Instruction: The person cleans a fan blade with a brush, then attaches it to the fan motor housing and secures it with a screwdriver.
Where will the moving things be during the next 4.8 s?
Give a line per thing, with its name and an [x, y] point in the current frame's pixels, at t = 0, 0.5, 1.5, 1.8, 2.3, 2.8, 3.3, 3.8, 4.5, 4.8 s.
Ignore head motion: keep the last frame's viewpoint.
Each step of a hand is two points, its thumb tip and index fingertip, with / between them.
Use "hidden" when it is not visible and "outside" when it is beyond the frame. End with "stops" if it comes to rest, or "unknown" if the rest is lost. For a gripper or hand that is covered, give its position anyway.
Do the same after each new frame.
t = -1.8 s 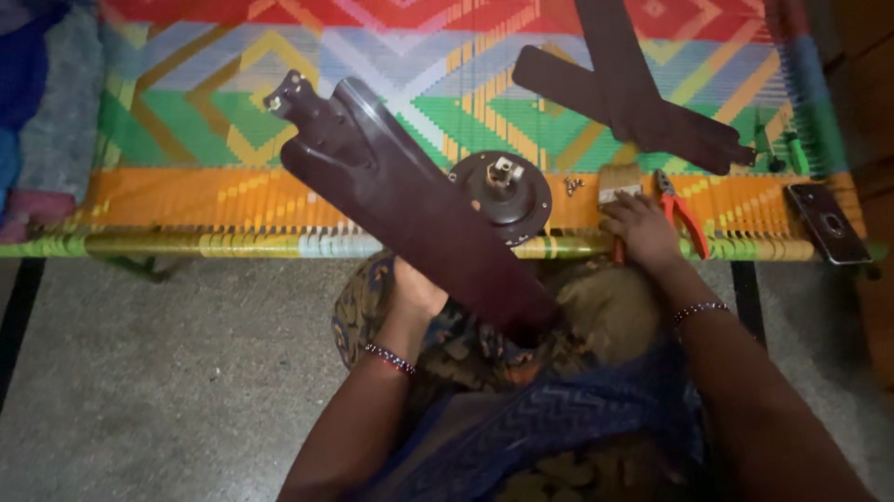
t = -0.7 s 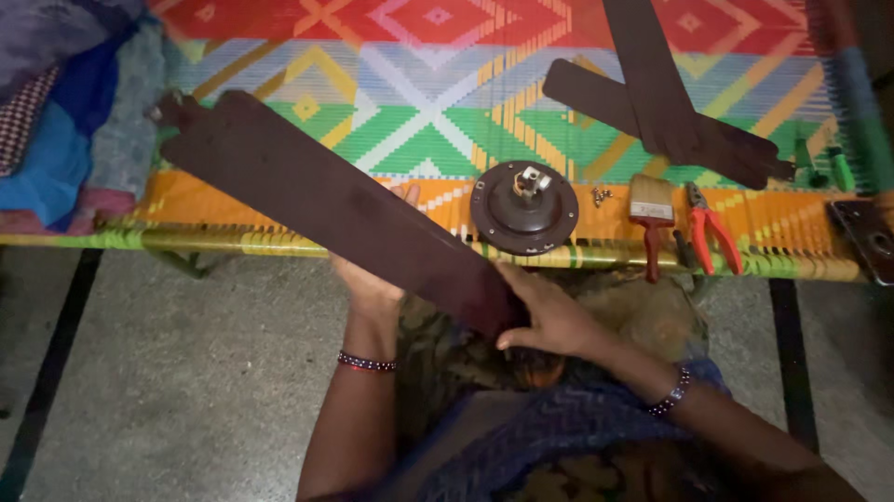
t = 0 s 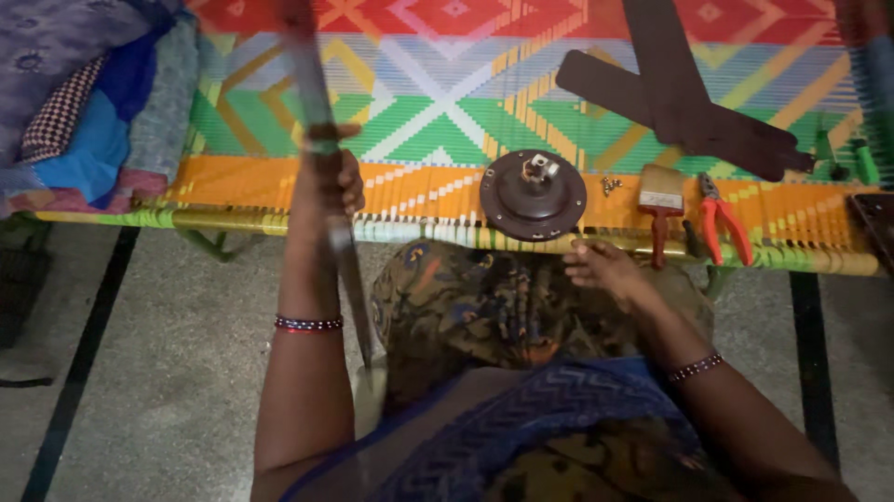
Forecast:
dark brown fan blade: [328, 174] [406, 216] [356, 258] [348, 270] [349, 277] [352, 279] [349, 280] [360, 281] [368, 280] [371, 274]
round fan motor housing: [532, 194] [532, 194] [529, 193] [539, 192] [561, 252] [564, 239] [566, 232] [567, 230] [572, 235] [573, 235]
left hand: [326, 134]/[350, 118] [424, 178]/[396, 165] [369, 204]/[359, 214] [363, 209]/[354, 220] [379, 219]/[368, 225] [396, 225]/[385, 233] [404, 231]/[395, 236] [407, 236]/[400, 239] [410, 240]/[404, 240] [419, 247]/[406, 234]
right hand: [580, 245]/[573, 245] [570, 241]/[570, 233] [529, 160]/[548, 167] [546, 172]/[562, 178] [571, 228]/[588, 227] [570, 224]/[590, 224] [577, 209]/[596, 214] [577, 207]/[597, 210] [578, 222]/[594, 226] [580, 216]/[597, 225]

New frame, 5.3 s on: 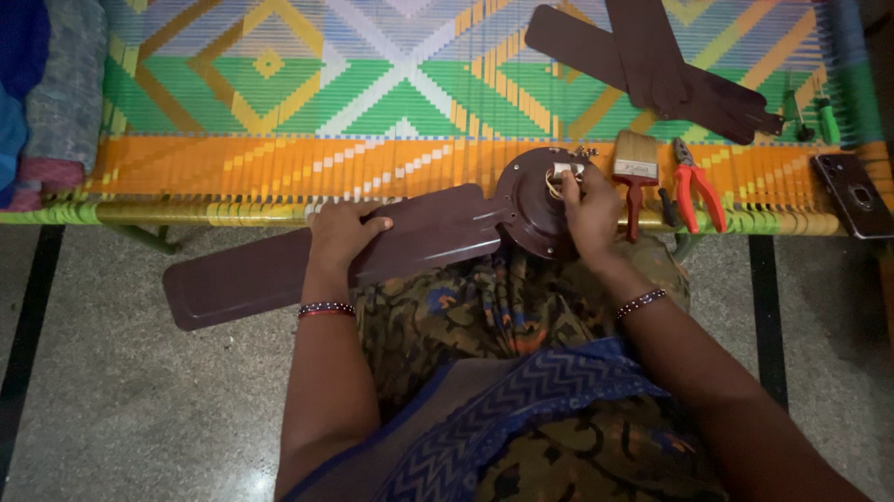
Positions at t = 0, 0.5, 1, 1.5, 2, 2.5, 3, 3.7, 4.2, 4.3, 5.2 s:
dark brown fan blade: [339, 254] [341, 254] [344, 246] [345, 235] [349, 195] [358, 185] [357, 177] [359, 182] [348, 172] stops
round fan motor housing: [550, 204] [552, 204] [551, 200] [552, 202] [554, 200] [547, 203] [547, 201] [545, 205] [536, 222] [534, 228] [531, 233]
left hand: [391, 226]/[376, 207] [392, 227]/[378, 208] [389, 219]/[379, 203] [391, 208]/[385, 191] [390, 182]/[389, 164] [388, 176]/[395, 161] [421, 172]/[423, 144] [479, 217]/[498, 219] [476, 209]/[491, 212] [475, 211]/[483, 217] [475, 215]/[484, 225]
right hand: [565, 172]/[577, 181] [567, 175]/[578, 186] [561, 177]/[577, 193] [564, 179]/[577, 190] [564, 182]/[577, 194] [551, 192]/[567, 206] [551, 188]/[565, 199] [547, 186]/[561, 196] [530, 217]/[555, 215] [528, 226]/[552, 225] [522, 222]/[544, 221]

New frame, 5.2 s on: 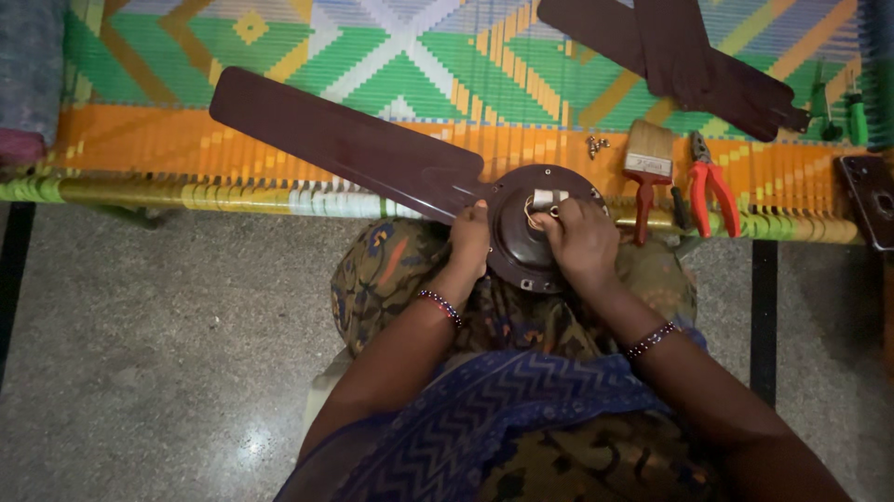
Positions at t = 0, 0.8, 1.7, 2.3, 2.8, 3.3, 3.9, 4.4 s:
round fan motor housing: [545, 229] [552, 199] [550, 211] [550, 213] [546, 213] [549, 212] [536, 186] [541, 173]
left hand: [483, 202]/[492, 213] [486, 198]/[495, 204] [485, 192]/[490, 209] [486, 190]/[489, 207] [485, 191]/[493, 208] [487, 187]/[497, 194] [480, 175]/[489, 181] [483, 175]/[488, 178]
right hand: [537, 217]/[560, 217] [551, 183]/[570, 185] [552, 204]/[564, 200] [576, 210]/[583, 185] [582, 209]/[586, 182] [585, 202]/[596, 178] [572, 163]/[581, 150] [580, 145]/[585, 132]

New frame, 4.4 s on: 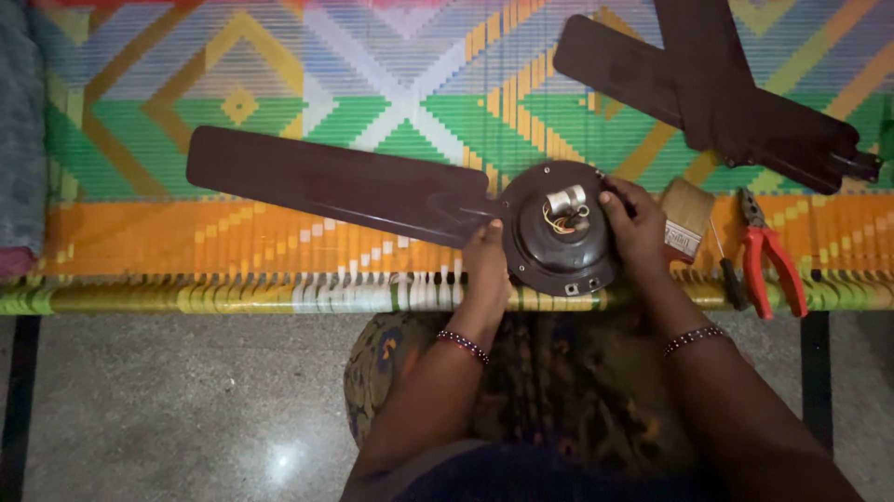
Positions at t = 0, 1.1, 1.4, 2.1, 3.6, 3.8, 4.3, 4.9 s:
left hand: [496, 223]/[501, 223] [494, 219]/[502, 221] [496, 219]/[503, 220] [458, 220]/[469, 231] [485, 208]/[492, 167] [485, 205]/[495, 170] [487, 215]/[492, 183] [487, 219]/[491, 193]
right hand: [605, 198]/[610, 180] [601, 228]/[612, 203] [587, 255]/[609, 216] [586, 245]/[608, 209] [554, 273]/[561, 243] [575, 267]/[615, 236] [558, 293]/[609, 228] [561, 286]/[606, 216]

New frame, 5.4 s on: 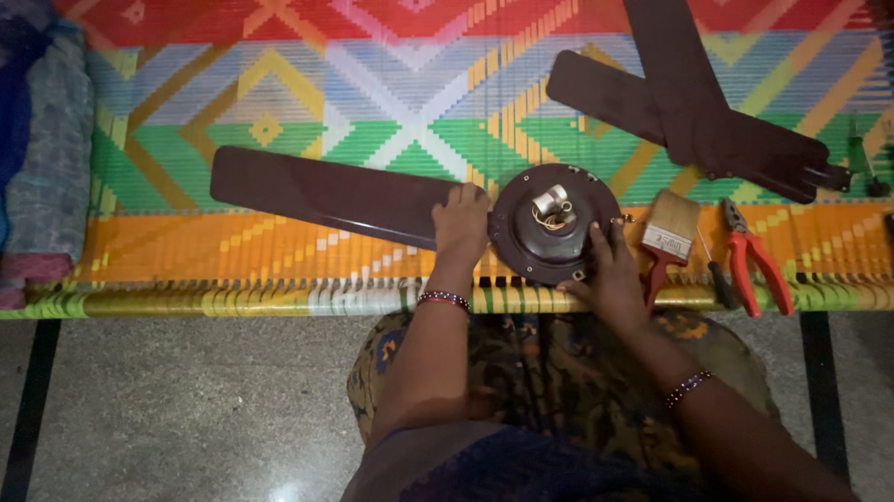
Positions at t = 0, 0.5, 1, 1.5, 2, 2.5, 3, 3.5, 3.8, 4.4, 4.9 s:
dark brown fan blade: [352, 197] [349, 231] [349, 231] [349, 230] [350, 231] [348, 233] [348, 233] [345, 233] [348, 232] [335, 236] [345, 235]
right hand: [559, 290]/[597, 223] [557, 290]/[596, 224] [556, 290]/[597, 224] [556, 290]/[597, 222] [561, 289]/[597, 220] [561, 291]/[596, 220] [561, 289]/[597, 219] [562, 278]/[598, 219] [578, 260]/[611, 220] [675, 214]/[682, 197] [663, 215]/[669, 201]

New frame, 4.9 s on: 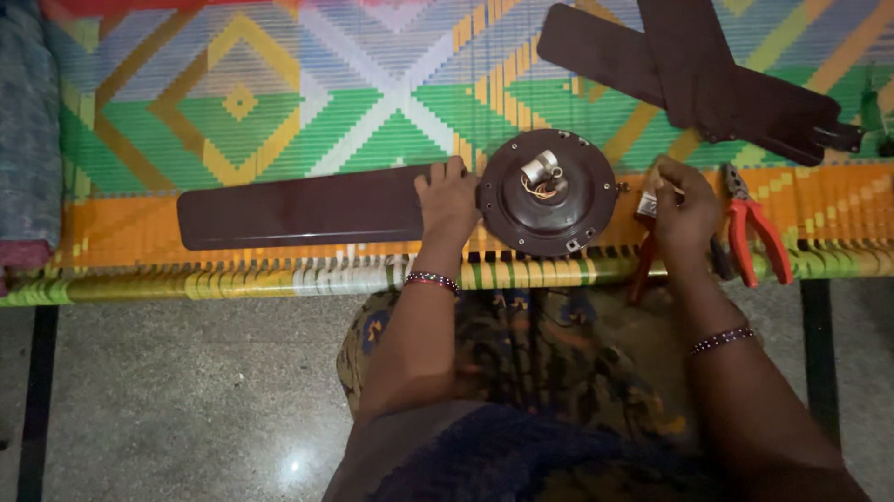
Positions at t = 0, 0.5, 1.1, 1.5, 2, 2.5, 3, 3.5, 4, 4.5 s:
paint brush with red handle: [650, 206] [648, 201] [670, 192] stops
right hand: [660, 179]/[667, 163] [655, 184]/[658, 167] [645, 186]/[641, 169] [636, 189]/[633, 173] [629, 190]/[626, 175] [646, 183]/[637, 166] [630, 190]/[627, 176] [631, 189]/[629, 177] [624, 188]/[621, 177] [626, 184]/[622, 181]

